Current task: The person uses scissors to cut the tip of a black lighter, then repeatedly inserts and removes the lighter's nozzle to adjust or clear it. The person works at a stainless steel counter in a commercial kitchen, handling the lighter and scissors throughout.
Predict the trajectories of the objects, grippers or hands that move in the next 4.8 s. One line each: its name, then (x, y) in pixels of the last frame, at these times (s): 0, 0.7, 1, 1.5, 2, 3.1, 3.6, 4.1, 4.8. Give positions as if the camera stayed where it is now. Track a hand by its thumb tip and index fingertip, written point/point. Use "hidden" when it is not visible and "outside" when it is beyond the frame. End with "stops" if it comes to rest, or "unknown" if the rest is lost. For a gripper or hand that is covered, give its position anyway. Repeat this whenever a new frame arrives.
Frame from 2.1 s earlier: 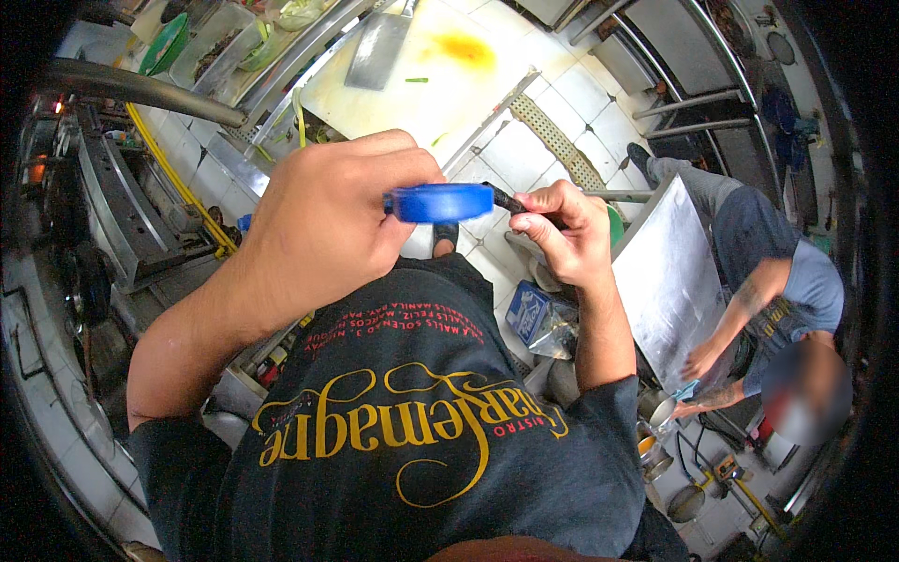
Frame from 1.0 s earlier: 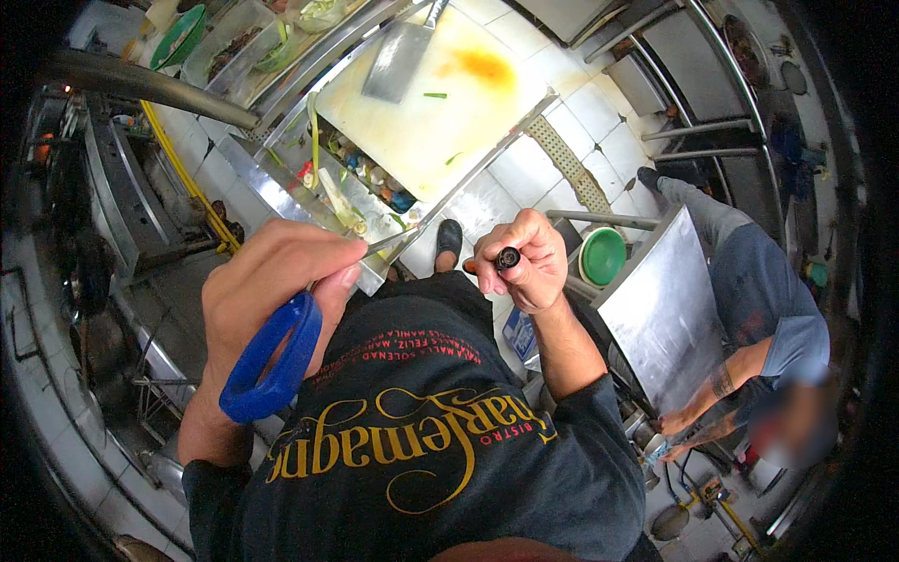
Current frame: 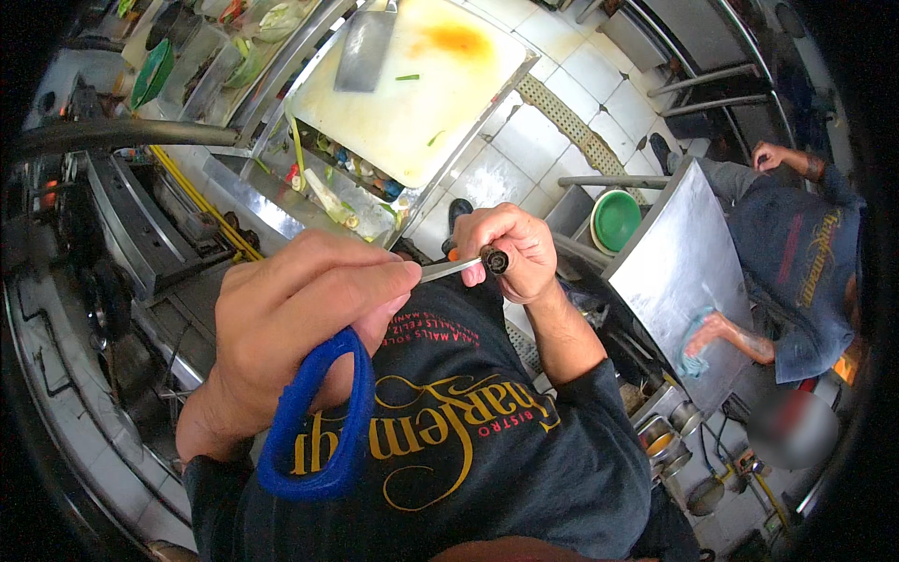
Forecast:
blue-handled scissors: (344, 343) (366, 326) (370, 319) (377, 312) (351, 294) (396, 226) (420, 237) (406, 237) (395, 270)
long black lighter with orange trigger: (489, 259) (500, 254) (503, 251) (511, 212) (508, 199) (509, 226) (503, 226) (503, 220) (499, 242)
left hand: (378, 288)/(400, 278) (407, 271)/(426, 258) (413, 265)/(426, 254) (420, 267)/(435, 244) (390, 255)/(404, 239) (438, 172)/(447, 150) (470, 177)/(455, 158) (460, 186)/(434, 166) (470, 230)/(433, 201)
right hand: (500, 249)/(474, 252) (513, 239)/(484, 247) (515, 236)/(483, 249) (543, 203)/(507, 199) (549, 154)/(522, 136) (539, 154)/(511, 148) (533, 157)/(509, 178) (532, 155)/(493, 180) (522, 211)/(467, 208)

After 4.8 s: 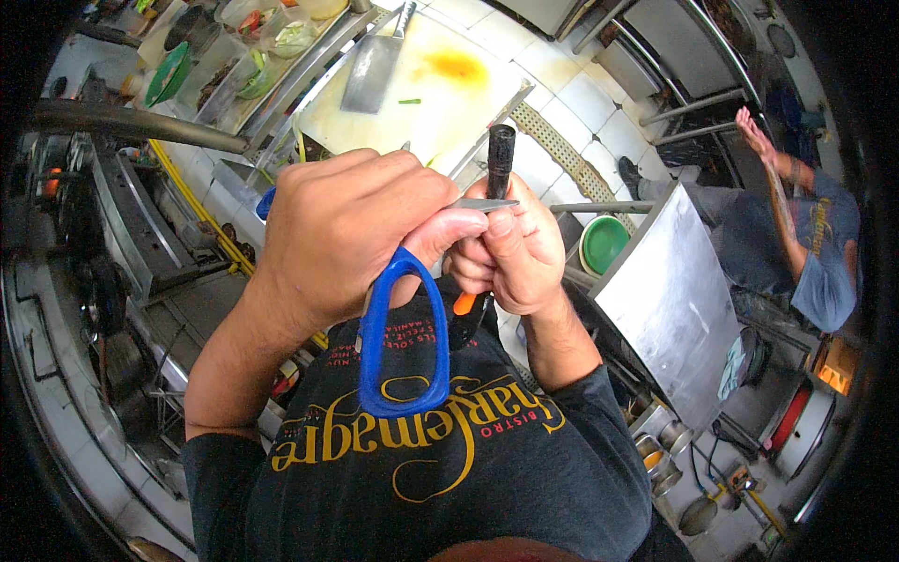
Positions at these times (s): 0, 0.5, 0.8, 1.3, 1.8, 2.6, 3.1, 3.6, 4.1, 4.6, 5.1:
blue-handled scissors: (398, 260) (396, 263) (394, 225) (245, 100) (373, 208) (407, 219) (406, 225) (406, 229) (420, 229) (382, 213) (399, 204)
long black lighter with orange trigger: (487, 239) (475, 237) (459, 221) (429, 237) (488, 191) (494, 205) (488, 208) (484, 207) (485, 204) (498, 214) (494, 218)
left hand: (463, 227)/(433, 203) (449, 218)/(408, 198) (433, 188)/(400, 176) (270, 36)/(256, 52) (416, 159)/(403, 159) (451, 170)/(447, 164) (452, 180)/(445, 174) (449, 182)/(442, 177) (449, 186)/(444, 178) (441, 169)/(432, 164) (456, 159)/(445, 150)
right hand: (507, 211)/(461, 211) (476, 202)/(442, 218) (452, 168)/(441, 207) (411, 189)/(423, 220) (484, 138)/(461, 147) (479, 159)/(475, 167) (475, 166)/(470, 172) (462, 170)/(457, 186) (470, 164)/(459, 188) (524, 156)/(486, 195) (512, 167)/(476, 212)

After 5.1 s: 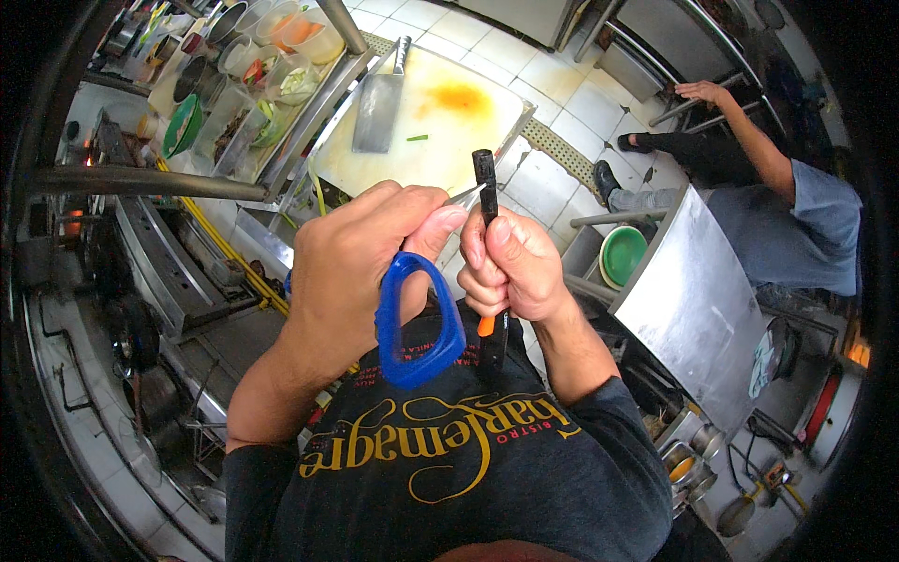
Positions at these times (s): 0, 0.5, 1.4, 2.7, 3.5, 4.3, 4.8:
blue-handled scissors: (402, 263) (386, 275) (397, 278) (344, 252) (387, 211) (411, 178) (411, 178)
long black lighter with orange trigger: (492, 264) (476, 266) (459, 253) (404, 241) (454, 238) (365, 225) (328, 261)
left hand: (449, 218)/(439, 208) (430, 231)/(417, 225) (419, 226)/(408, 216) (356, 201)/(354, 204) (381, 203)/(387, 182) (376, 278)/(347, 245) (339, 308)/(318, 288)
right hand: (504, 215)/(476, 259) (447, 241)/(443, 248) (431, 232)/(440, 236) (378, 231)/(397, 232) (468, 157)/(445, 186) (358, 184)/(351, 203) (309, 232)/(305, 249)

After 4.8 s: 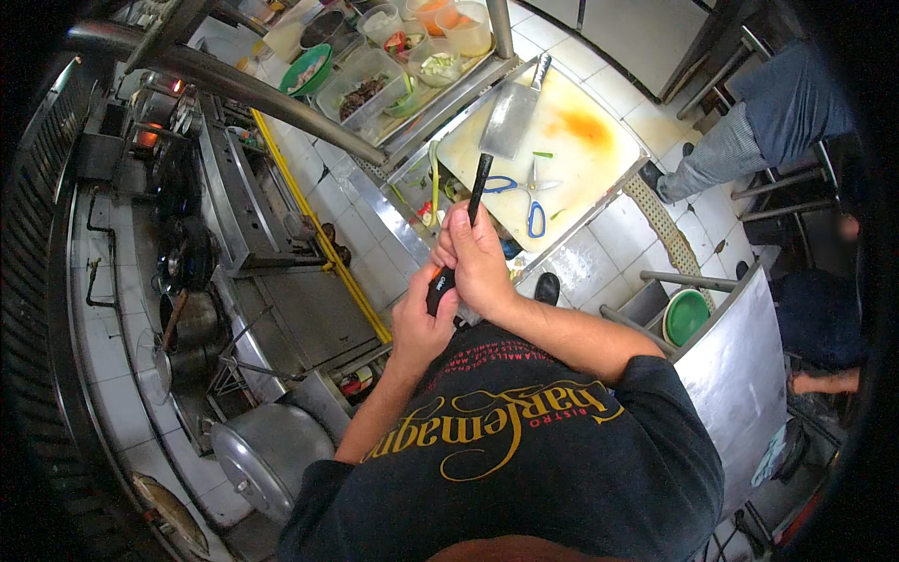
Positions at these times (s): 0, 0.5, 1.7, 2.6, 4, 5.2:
long black lighter with orange trigger: (461, 242) (460, 243) (331, 245) (355, 255) (335, 247) (353, 159)
left hand: (452, 289)/(436, 264) (451, 293)/(438, 269) (331, 279)/(304, 259) (347, 285)/(342, 262) (335, 255)/(338, 257) (349, 170)/(352, 151)
right hand: (459, 209)/(447, 223) (448, 224)/(440, 227) (529, 236)/(528, 223) (536, 250)/(535, 238) (533, 248)/(528, 240) (581, 263)/(573, 256)

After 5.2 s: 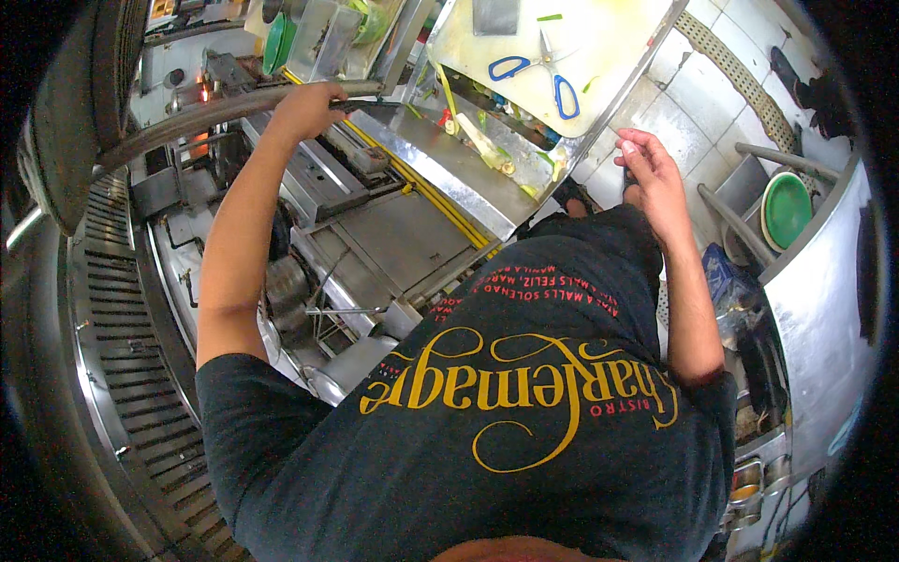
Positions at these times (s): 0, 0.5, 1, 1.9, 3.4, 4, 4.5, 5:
long black lighter with orange trigger: (341, 103) (349, 100) (473, 175) (642, 227) (669, 282) (702, 303) (728, 268) (709, 225)
left hand: (340, 114)/(338, 95) (336, 114)/(331, 96) (414, 210)/(428, 177) (588, 193)/(605, 155) (634, 233)/(657, 226) (670, 240)/(681, 247) (701, 218)/(703, 237) (699, 195)/(700, 207)
right hand: (626, 145)/(618, 136) (598, 150)/(592, 142) (523, 175)/(517, 136) (669, 271)/(679, 258) (680, 361)/(711, 344) (706, 365)/(741, 361) (743, 306)/(785, 307) (749, 280)/(792, 267)

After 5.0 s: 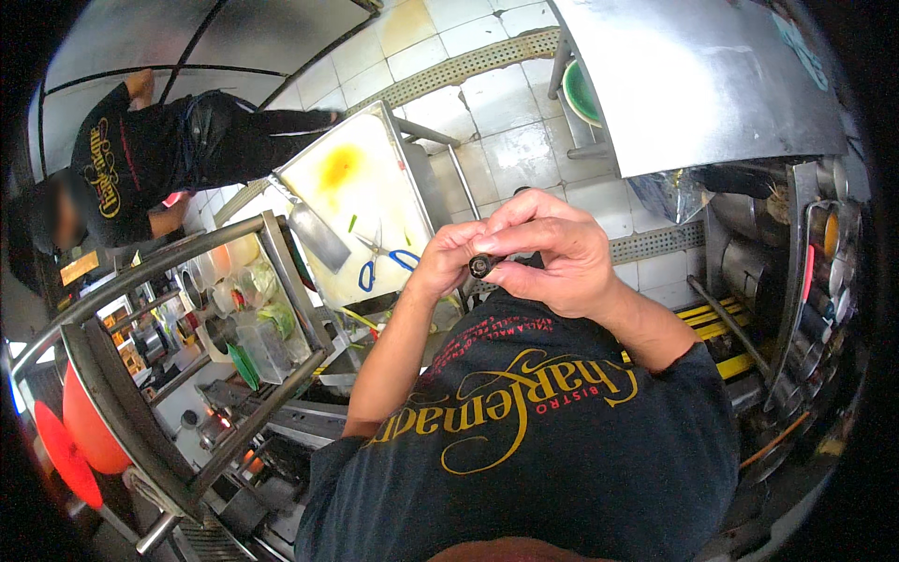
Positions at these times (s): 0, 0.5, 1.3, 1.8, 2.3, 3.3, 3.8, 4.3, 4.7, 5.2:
blue-handled scissors: (379, 254) (379, 254) (379, 254) (379, 254) (379, 254) (379, 254) (387, 255) (388, 261) (376, 274) (265, 302)
long black lighter with orange trigger: (478, 267) (466, 276) (523, 237) (510, 234) (499, 227) (507, 200) (482, 246) (434, 276) (444, 240) (429, 148)
left hand: (484, 238)/(502, 235) (483, 253)/(501, 235) (492, 332)/(504, 285) (476, 336)/(497, 291) (470, 329)/(491, 287) (497, 282)/(494, 252) (387, 266)/(372, 257) (401, 267)/(374, 261) (386, 281)/(366, 264) (275, 365)/(243, 302)
right hand: (492, 281)/(483, 246) (484, 288)/(474, 256) (548, 172)/(533, 118) (532, 169)/(512, 107) (515, 164)/(496, 101) (490, 138)/(462, 130) (457, 228)/(438, 234) (407, 263)/(393, 271) (417, 236)/(405, 239) (399, 155)/(402, 177)

